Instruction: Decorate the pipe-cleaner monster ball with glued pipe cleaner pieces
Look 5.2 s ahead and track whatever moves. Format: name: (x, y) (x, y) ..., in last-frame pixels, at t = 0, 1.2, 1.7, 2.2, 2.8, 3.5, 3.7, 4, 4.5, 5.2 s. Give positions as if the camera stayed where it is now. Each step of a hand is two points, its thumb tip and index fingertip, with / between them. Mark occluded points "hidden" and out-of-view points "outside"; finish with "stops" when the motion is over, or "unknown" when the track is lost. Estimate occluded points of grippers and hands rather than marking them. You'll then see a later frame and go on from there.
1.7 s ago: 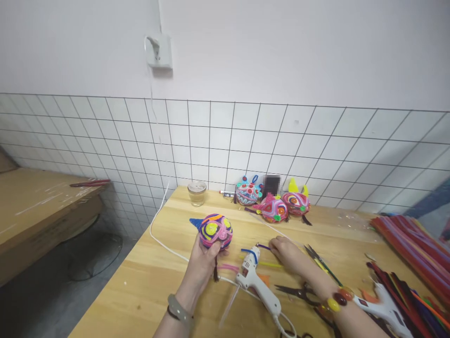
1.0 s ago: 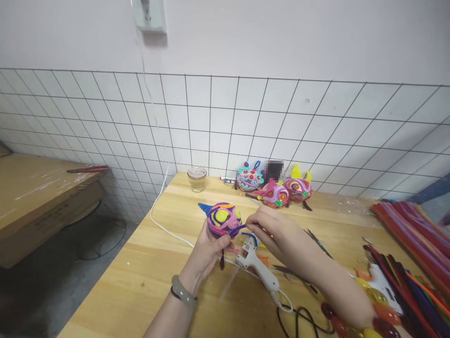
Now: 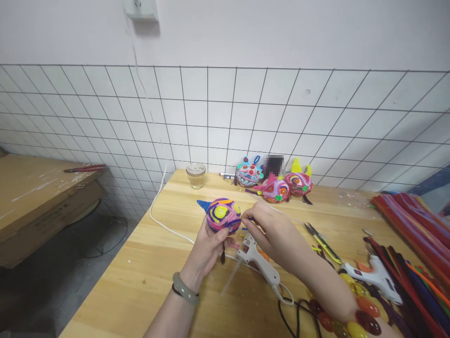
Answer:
pink striped monster ball with blue ears: (223, 216) (221, 216) (221, 217) (224, 220) (224, 219) (218, 215) (213, 212) (207, 209) (208, 208) (201, 207)
white hot glue gun with white cord: (255, 257) (255, 257) (255, 257) (255, 257) (255, 257) (255, 257) (255, 257) (253, 252) (263, 244) (272, 239)
purple pipe cleaner: (237, 221) (225, 224) (225, 229) (238, 232) (236, 234) (278, 225) (285, 237) (274, 234) stops
short blue pipe cleaner piece: (246, 229) (246, 229) (246, 229) (246, 229) (246, 229) (246, 229) (246, 229) (246, 229) (260, 223) (261, 219)
left hand: (230, 229)/(225, 211) (224, 225)/(227, 214) (226, 230)/(228, 217) (228, 237)/(227, 215) (225, 233)/(227, 214) (218, 227)/(222, 214) (212, 222)/(216, 214) (207, 217)/(208, 209) (205, 215)/(206, 205) (199, 211)/(205, 207)
right hand: (247, 220)/(245, 225) (236, 222)/(237, 230) (235, 225)/(240, 232) (239, 233)/(244, 239) (240, 231)/(244, 237) (284, 225)/(285, 231) (289, 233)/(287, 236) (258, 263)/(257, 253) (278, 263)/(265, 238) (274, 255)/(267, 246)

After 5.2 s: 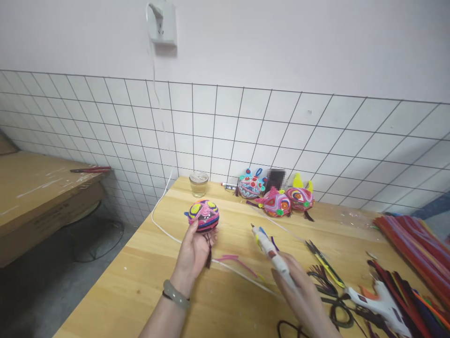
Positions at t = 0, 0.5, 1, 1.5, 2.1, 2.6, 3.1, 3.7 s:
pink striped monster ball with blue ears: (204, 216) (204, 217) (203, 216) (203, 218) (205, 217) (204, 218) (215, 229) (214, 227)
white hot glue gun with white cord: (273, 254) (251, 278) (252, 278) (252, 278) (252, 278) (250, 277) (286, 252) (289, 257)
short blue pipe cleaner piece: (264, 232) (245, 253) (244, 253) (261, 252) (264, 233) (263, 234) hidden hidden
yellow pipe cleaner: (278, 260) (278, 260) (278, 260) (278, 260) (278, 260) (278, 260) (265, 247) (273, 260)
left hand: (201, 220)/(208, 216) (202, 220)/(208, 217) (201, 220)/(207, 218) (201, 219)/(208, 218) (201, 220)/(209, 217) (205, 220)/(207, 218) (220, 241)/(211, 227) (269, 265)/(267, 262)
right hand: (274, 272)/(267, 262) (263, 270)/(255, 271) (243, 245)/(242, 251) (258, 237)/(258, 244) (269, 228)/(269, 230) (262, 294)/(257, 282) (297, 265)/(289, 272) (299, 274)/(288, 270)

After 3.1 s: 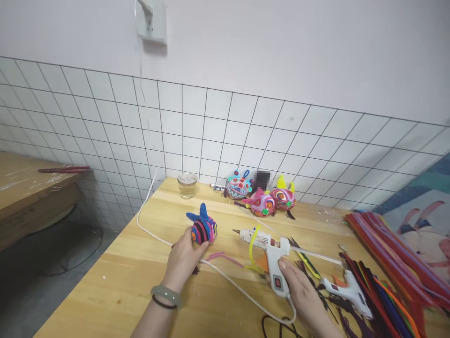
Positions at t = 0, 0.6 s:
yellow pipe cleaner: (252, 246) (272, 257)
left hand: (208, 242)/(199, 228) (255, 263)/(253, 260)
right hand: (280, 261)/(273, 268) (282, 270)/(272, 267)

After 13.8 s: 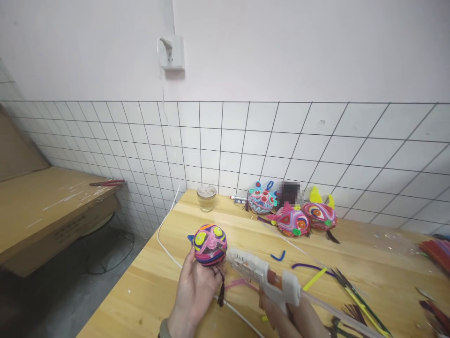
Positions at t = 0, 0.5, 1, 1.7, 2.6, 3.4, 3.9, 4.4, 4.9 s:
pink striped monster ball with blue ears: (210, 244) (210, 244) (202, 241) (184, 235) (209, 244) (214, 248) (216, 251) (213, 248) (217, 251)
purple pipe cleaner: (313, 268) (313, 268) (313, 268) (313, 268) (308, 256) (337, 256) (260, 271) hidden hidden
left hand: (198, 245)/(210, 244) (198, 245)/(210, 244) (192, 244)/(206, 241) (170, 238)/(187, 228) (200, 246)/(209, 240) (204, 247)/(210, 235) (206, 249)/(214, 237) (202, 246)/(210, 236) (205, 248)/(215, 240)

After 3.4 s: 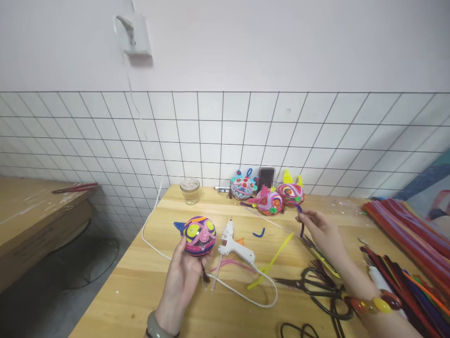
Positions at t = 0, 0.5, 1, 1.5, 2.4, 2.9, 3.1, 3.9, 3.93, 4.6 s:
pink striped monster ball with blue ears: (199, 236) (202, 237) (198, 235) (202, 238) (207, 241) stops
purple pipe cleaner: (302, 223) (239, 246) hidden hidden (293, 281) stops
short blue pipe cleaner piece: (259, 235) (259, 235) (259, 235) (254, 233) (216, 246) stops
left hand: (189, 236)/(195, 224) (191, 238)/(199, 225) (188, 235)/(195, 225) (190, 236)/(200, 228) (202, 242)/(209, 230) (210, 247)/(211, 235) (212, 250)/(211, 232) (212, 250)/(211, 233) (211, 249)/(211, 233) (214, 251)/(211, 234)
right hand: (301, 215)/(300, 215) (245, 245)/(242, 250) (275, 239)/(270, 243) (259, 235)/(257, 240) (225, 249)/(221, 251) stops

